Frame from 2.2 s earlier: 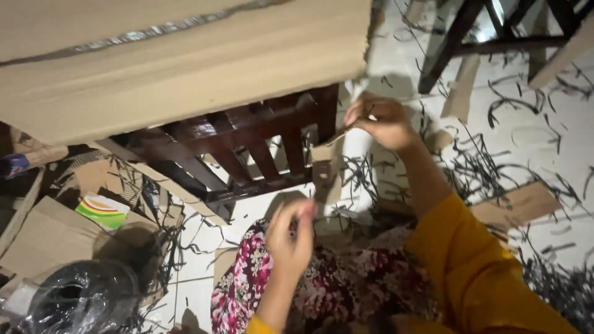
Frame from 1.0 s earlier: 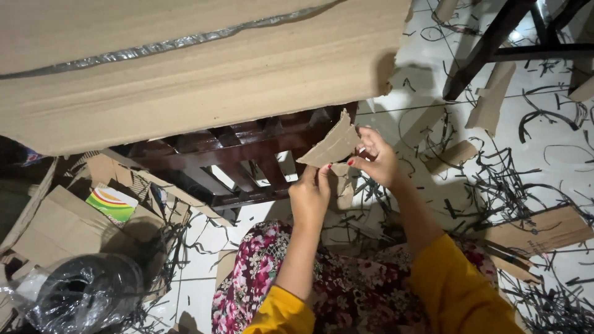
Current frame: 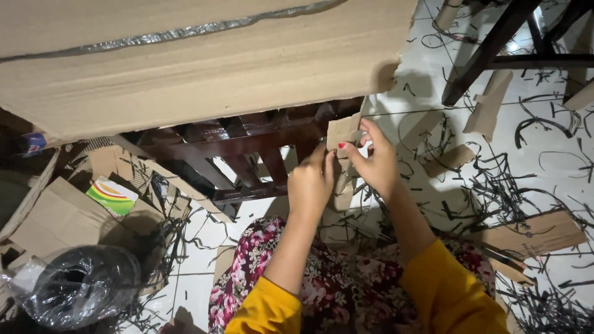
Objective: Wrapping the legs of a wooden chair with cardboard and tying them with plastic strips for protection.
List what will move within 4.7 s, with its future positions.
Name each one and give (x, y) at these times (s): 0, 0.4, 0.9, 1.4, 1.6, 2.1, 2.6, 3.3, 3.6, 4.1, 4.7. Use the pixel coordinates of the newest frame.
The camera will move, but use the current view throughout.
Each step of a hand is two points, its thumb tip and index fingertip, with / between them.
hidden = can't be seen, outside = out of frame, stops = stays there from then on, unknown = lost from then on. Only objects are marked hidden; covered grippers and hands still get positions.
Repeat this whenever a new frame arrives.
black plastic strip: hidden hidden hidden hidden hidden hidden (364, 195) (394, 186) (383, 226) (337, 225) (345, 227)
left hand: (332, 156)/(325, 154) (326, 157)/(324, 156) (342, 276)/(340, 275) (351, 275)/(347, 271) (353, 272)/(349, 269) (350, 273)/(349, 268) (350, 273)/(349, 270) (357, 271)/(354, 260) (385, 247)/(380, 231) (341, 226)/(340, 230) (339, 229)/(340, 223)
right hand: (340, 143)/(359, 118) (346, 150)/(353, 131) (396, 214)/(396, 215) (387, 204)/(391, 205) (393, 200)/(394, 199) (387, 216)/(386, 211) (364, 204)/(358, 197) (405, 188)/(400, 188) (387, 198)/(387, 199) (388, 203)/(405, 198) (348, 237)/(348, 238)

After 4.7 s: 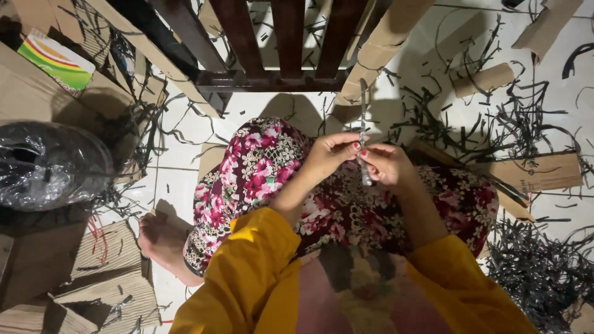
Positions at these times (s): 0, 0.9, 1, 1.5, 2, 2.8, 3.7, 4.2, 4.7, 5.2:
black plastic strip: (363, 141) (360, 157) (358, 156) (353, 156) (362, 152) (358, 150) (357, 151) (359, 151) (350, 148) (351, 136)
left hand: (358, 143)/(358, 136) (362, 151)/(359, 144) (360, 149)/(357, 142) (353, 140)/(356, 136) (370, 158)/(365, 149) (360, 152)/(356, 142) (356, 146)/(354, 140) (354, 143)/(354, 137) (325, 116)/(335, 119) (317, 114)/(327, 120)
right hand: (362, 153)/(361, 154) (356, 168)/(354, 164) (355, 170)/(354, 164) (349, 177)/(347, 173) (372, 149)/(369, 147) (364, 148)/(364, 141) (362, 152)/(363, 145) (358, 142)/(360, 131) (375, 142)/(375, 141) (415, 125)/(417, 131)

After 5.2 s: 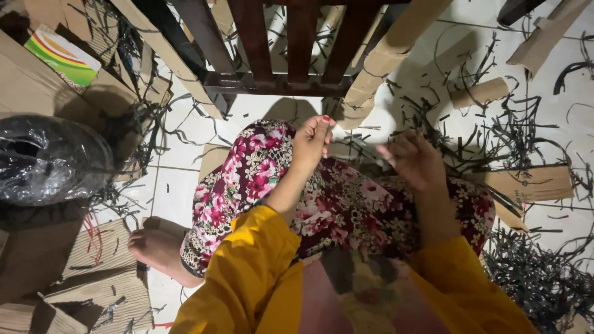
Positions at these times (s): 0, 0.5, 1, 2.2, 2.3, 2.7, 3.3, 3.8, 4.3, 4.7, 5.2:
black plastic strip: (354, 141) (355, 143) (347, 146) (347, 147) (347, 147) (345, 143) (343, 135) (345, 135) (325, 140) (339, 144) (351, 146)
left hand: (321, 119)/(331, 125) (344, 132)/(342, 126) (349, 132)/(351, 130) (347, 137)/(346, 133) (348, 136)/(347, 132) (348, 133)/(349, 130) (315, 118)/(325, 120) (294, 116)/(303, 117) (293, 116)/(301, 114) (310, 120)/(332, 119) (352, 150)/(353, 145)
right hand: (416, 133)/(418, 138) (367, 140)/(375, 127) (349, 135)/(352, 130) (353, 135)/(353, 134) (353, 137)/(354, 137) (349, 139)/(349, 138) (367, 143)/(368, 141) (386, 141)/(389, 146) (348, 160)/(356, 133) (351, 160)/(344, 154) (352, 160)/(344, 155)

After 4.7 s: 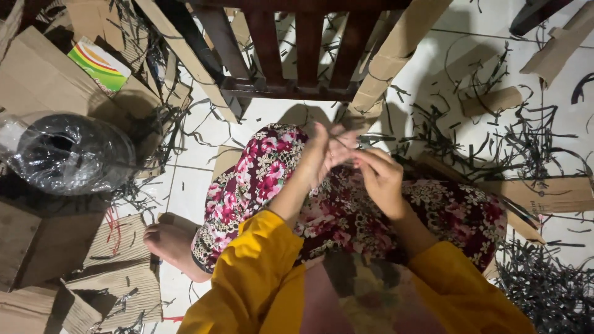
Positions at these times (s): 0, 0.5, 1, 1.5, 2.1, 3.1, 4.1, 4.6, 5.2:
black plastic strip: (345, 146) (356, 146) (358, 152) (365, 152) (365, 149) (365, 146) (358, 147) (361, 147) (338, 151)
left hand: (318, 122)/(339, 123) (358, 152)/(359, 146) (354, 158)/(348, 131) (358, 157)/(359, 124) (357, 154)/(349, 120) (360, 147)/(362, 145) (358, 140)/(358, 134) (362, 141)/(365, 142) (315, 124)/(325, 127)
right hand: (356, 161)/(349, 154) (356, 160)/(348, 155) (359, 159)/(353, 154) (365, 154)/(370, 152) (369, 153)/(362, 148) (369, 153)/(369, 147) (351, 176)/(344, 177) (362, 142)/(363, 138) (358, 178)/(360, 177)

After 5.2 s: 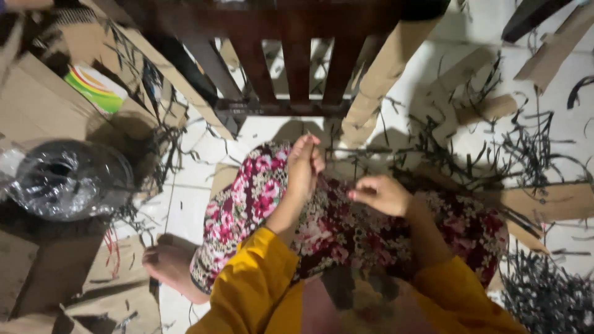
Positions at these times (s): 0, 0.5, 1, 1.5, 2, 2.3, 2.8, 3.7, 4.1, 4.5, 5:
black plastic strip: (332, 167) (366, 169) (370, 167) (368, 154) (379, 153) (378, 151) (370, 146) (373, 142) stops
thin black plastic strand: hidden hidden hidden hidden (425, 135) (477, 91) (470, 37) (411, 46) (431, 38) (445, 29) (406, 40)
left hand: (308, 141)/(318, 143) (360, 176)/(367, 176) (364, 184)/(366, 192) (364, 165)/(370, 170) (360, 163)/(363, 149) (350, 159)/(355, 145) (337, 155)/(342, 136) (338, 148)/(344, 135) (340, 150)/(347, 136) (338, 151)/(345, 137) (337, 151)/(342, 139)
right hand: (354, 193)/(356, 192) (377, 143)/(375, 159) (376, 132)/(375, 143) (364, 152)/(361, 149) (440, 130)/(434, 127) (485, 90)/(484, 88) (490, 37)/(484, 32) (398, 38)/(391, 41) (436, 38)/(436, 33) (450, 30)/(452, 23) (405, 46)/(403, 43)

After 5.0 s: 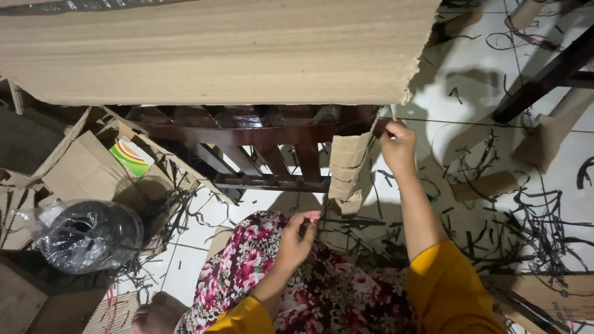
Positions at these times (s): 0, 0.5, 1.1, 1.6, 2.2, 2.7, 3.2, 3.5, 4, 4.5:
thin black plastic strand: (381, 128) (384, 129) (376, 133) (373, 139) (375, 131) (361, 171) (359, 170) (355, 168) (369, 178) (370, 180)
left hand: (314, 226)/(319, 216) (312, 201)/(307, 182) (314, 177)/(303, 158) (319, 163)/(318, 163) (303, 172)/(297, 158) (342, 181)/(346, 181) (343, 164)/(363, 161) (352, 165)/(357, 174) (360, 167)/(364, 174) (353, 162)/(363, 168)
right hand: (382, 132)/(378, 130) (381, 129)/(375, 128) (371, 132)/(364, 132) (365, 128)/(363, 134) (379, 138)/(377, 126) (368, 170)/(367, 164) (363, 173)/(362, 173) (358, 166)/(351, 169) (382, 190)/(380, 186) (390, 192)/(393, 175)

